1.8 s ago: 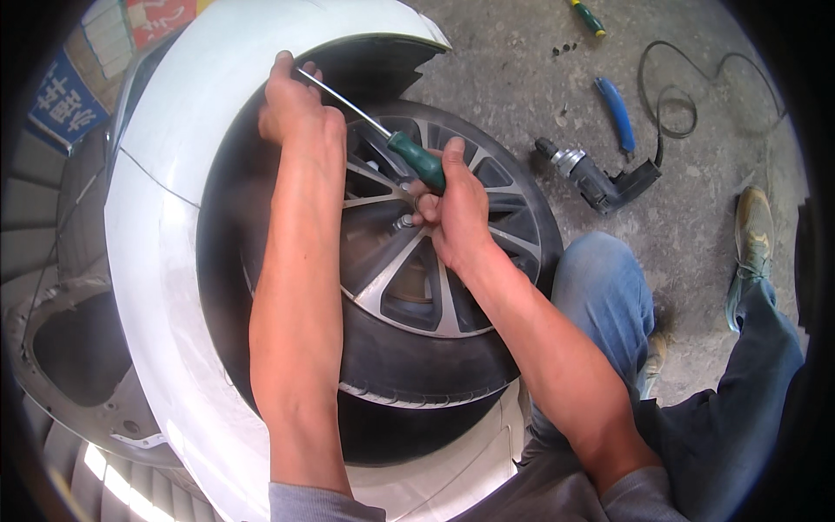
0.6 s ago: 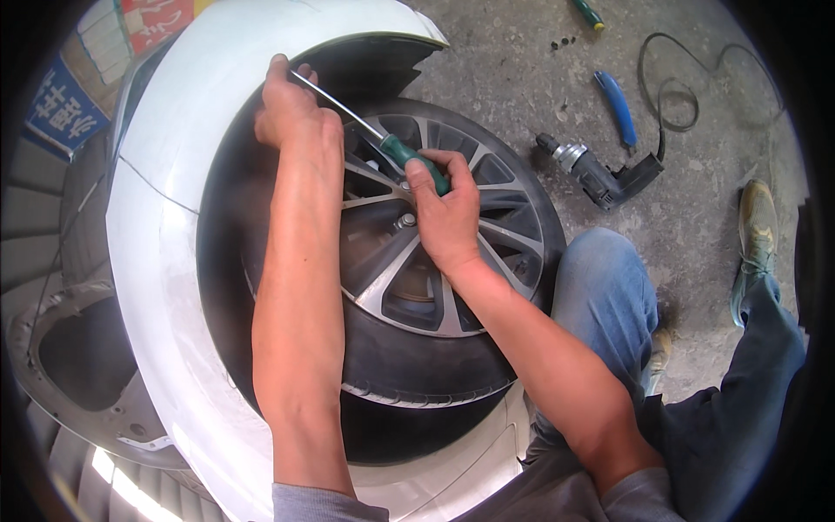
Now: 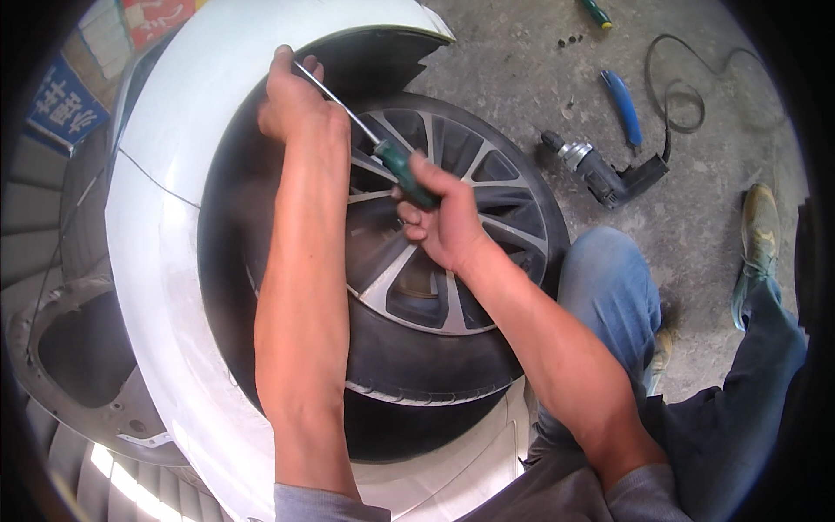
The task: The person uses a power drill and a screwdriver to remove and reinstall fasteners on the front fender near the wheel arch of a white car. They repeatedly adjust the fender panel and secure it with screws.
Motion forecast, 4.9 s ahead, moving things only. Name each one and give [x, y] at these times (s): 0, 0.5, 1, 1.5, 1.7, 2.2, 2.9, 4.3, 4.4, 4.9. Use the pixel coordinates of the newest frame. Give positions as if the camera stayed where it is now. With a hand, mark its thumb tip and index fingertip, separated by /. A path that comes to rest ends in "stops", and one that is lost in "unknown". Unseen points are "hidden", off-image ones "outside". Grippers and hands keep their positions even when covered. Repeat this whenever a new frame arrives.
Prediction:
green-handled screwdriver: [382, 147] [385, 148] [387, 146] [383, 147] [385, 152] [538, 92] [614, 91] [603, 48] stops
small metal screw: hidden hidden hidden hidden hidden hidden hidden [557, 41] [508, 36] [457, 12]
left hand: [284, 53]/[294, 67] [288, 53]/[293, 69] [288, 54]/[293, 72] [286, 53]/[292, 71] [289, 52]/[295, 69] [346, 56]/[327, 61] [332, 29]/[341, 64] [331, 35]/[354, 63] [338, 40]/[362, 62] [449, 23]/[425, 57]
right hand: [414, 159]/[404, 174] [415, 145]/[400, 161] [395, 164]/[414, 144] [407, 149]/[395, 163] [414, 150]/[397, 163] [545, 102]/[518, 91] [616, 100]/[607, 102] [558, 46]/[555, 30] [512, 37]/[513, 31] [429, 13]/[435, 7]

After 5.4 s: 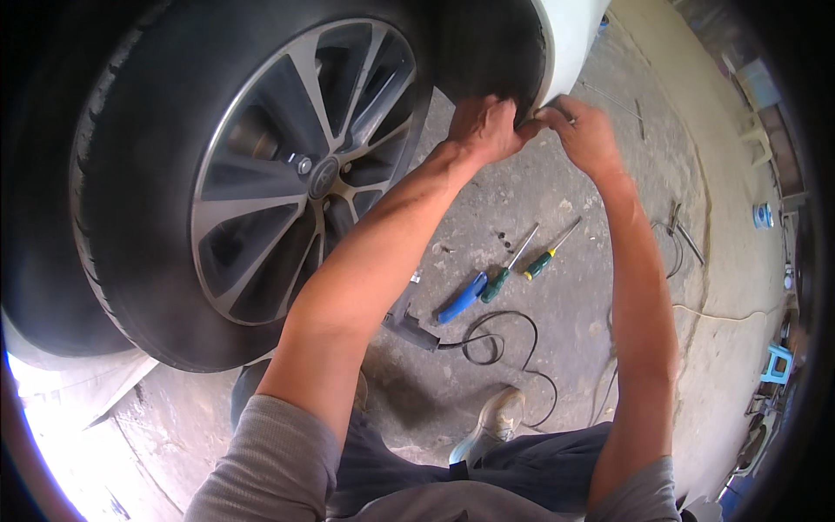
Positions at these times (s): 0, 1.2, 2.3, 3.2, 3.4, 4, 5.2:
small metal screw: [571, 121] [550, 112] hidden hidden hidden hidden hidden
left hand: [543, 124]/[517, 111] [543, 122]/[529, 112] [548, 119]/[535, 114] [550, 117]/[538, 107] [551, 122]/[533, 108] [558, 121]/[540, 103] [548, 121]/[521, 112]
right hand: [548, 112]/[549, 113] [557, 113]/[562, 112] [568, 127]/[548, 106] [559, 105]/[548, 97] [564, 103]/[543, 94] [571, 106]/[549, 93] [539, 132]/[540, 119]

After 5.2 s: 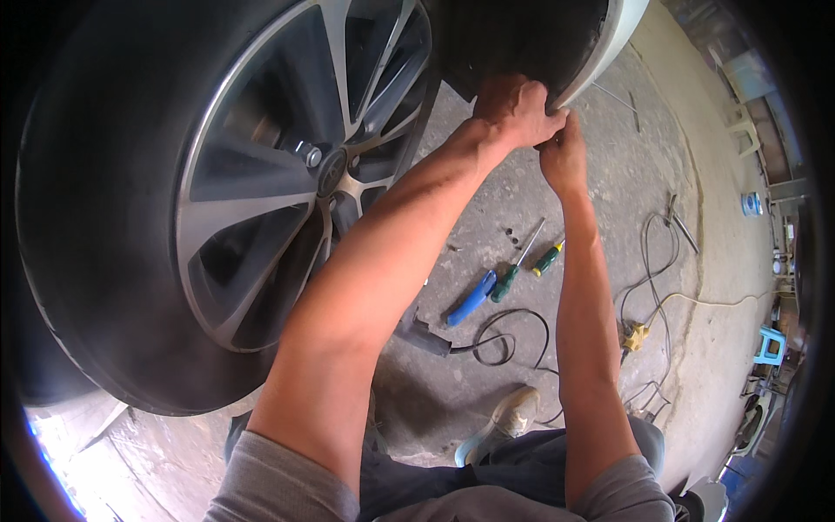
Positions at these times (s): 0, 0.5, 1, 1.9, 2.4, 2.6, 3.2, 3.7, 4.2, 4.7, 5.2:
left hand: [564, 116]/[534, 105] [569, 112]/[530, 108] [566, 111]/[527, 112] [564, 113]/[523, 112] [570, 105]/[518, 98] [568, 104]/[515, 102] [558, 99]/[513, 95] [562, 110]/[510, 103] [558, 96]/[522, 91] [576, 99]/[535, 77] [572, 99]/[522, 88]
right hand: [550, 126]/[550, 113] [549, 125]/[542, 119] [546, 123]/[544, 115] [537, 122]/[538, 118] [530, 114]/[532, 111] [528, 114]/[531, 118] [480, 167]/[485, 163] [441, 250]/[468, 245] [526, 99]/[546, 104] [524, 94]/[549, 104] [526, 90]/[549, 107]

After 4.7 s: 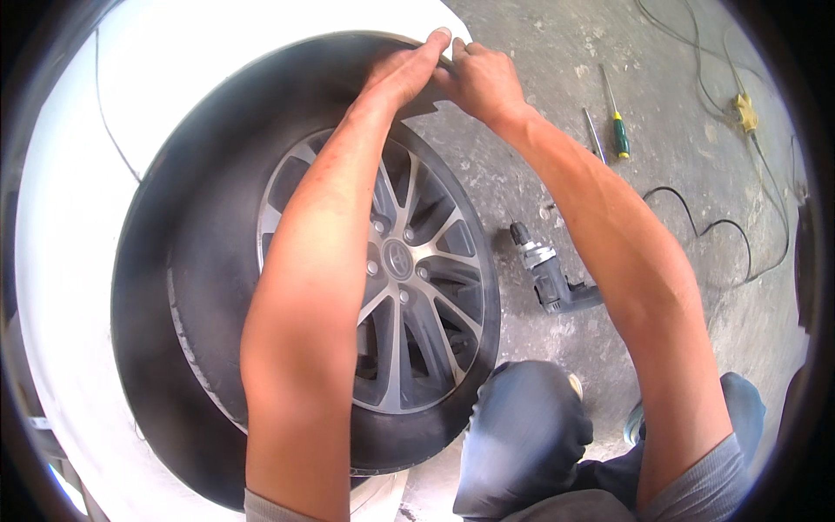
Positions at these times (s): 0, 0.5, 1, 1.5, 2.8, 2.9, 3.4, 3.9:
left hand: [448, 35]/[426, 51] [448, 38]/[426, 75] [436, 34]/[431, 65] [439, 35]/[434, 71] [437, 36]/[428, 70] [436, 40]/[425, 72] [430, 39]/[414, 69] [436, 49]/[414, 86]
right hand: [436, 72]/[459, 51] [432, 68]/[461, 52] [432, 63]/[456, 49] [435, 62]/[460, 52] [435, 65]/[460, 50] [434, 69]/[457, 48] [522, 248]/[525, 225] [503, 268]/[499, 260]

